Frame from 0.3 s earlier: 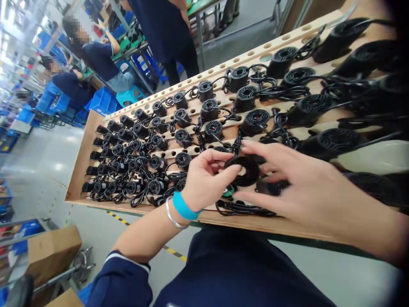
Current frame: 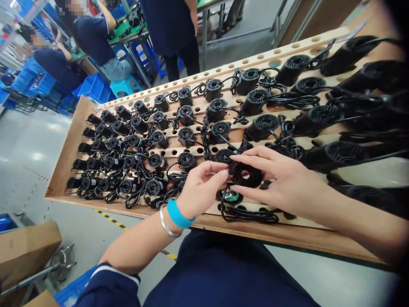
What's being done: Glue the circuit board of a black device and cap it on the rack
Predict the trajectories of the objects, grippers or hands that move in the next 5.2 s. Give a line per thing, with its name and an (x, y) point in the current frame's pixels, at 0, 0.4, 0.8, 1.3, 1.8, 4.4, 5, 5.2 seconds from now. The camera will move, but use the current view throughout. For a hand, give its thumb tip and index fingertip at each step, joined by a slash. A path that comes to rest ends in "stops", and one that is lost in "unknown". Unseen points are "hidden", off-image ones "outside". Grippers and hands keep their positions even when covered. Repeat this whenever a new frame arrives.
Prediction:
round black vented cap: (246, 175) (254, 167) (244, 181) (243, 192) (237, 204) (239, 199) (234, 201) (234, 203)
left hand: (230, 173)/(228, 172) (230, 215)/(226, 210) (245, 221)/(245, 223) (247, 223)/(251, 235) (245, 225)/(250, 236) unknown
right hand: (234, 182)/(232, 159) (254, 182)/(233, 163) (246, 188)/(227, 178) (253, 188)/(229, 190) (241, 199)/(227, 200) (242, 197)/(244, 201) (236, 196)/(237, 196) (231, 195)/(236, 194)

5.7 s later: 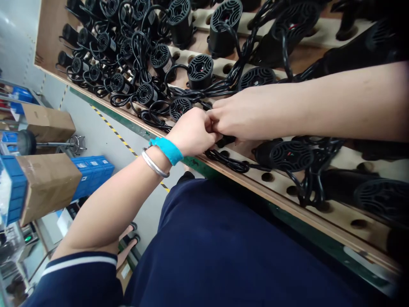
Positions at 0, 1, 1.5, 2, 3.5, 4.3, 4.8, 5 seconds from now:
round black vented cap: (226, 139) (224, 141) (225, 141) (223, 130) hidden (223, 128) stops
translucent white glue bottle: hidden hidden hidden hidden outside outside outside (386, 143)
right hand: (229, 134)/(228, 132) (223, 132)/(225, 134) (220, 132)/(230, 136) (242, 137)/(232, 126) (243, 149)/(227, 141) outside (392, 153)/outside unknown

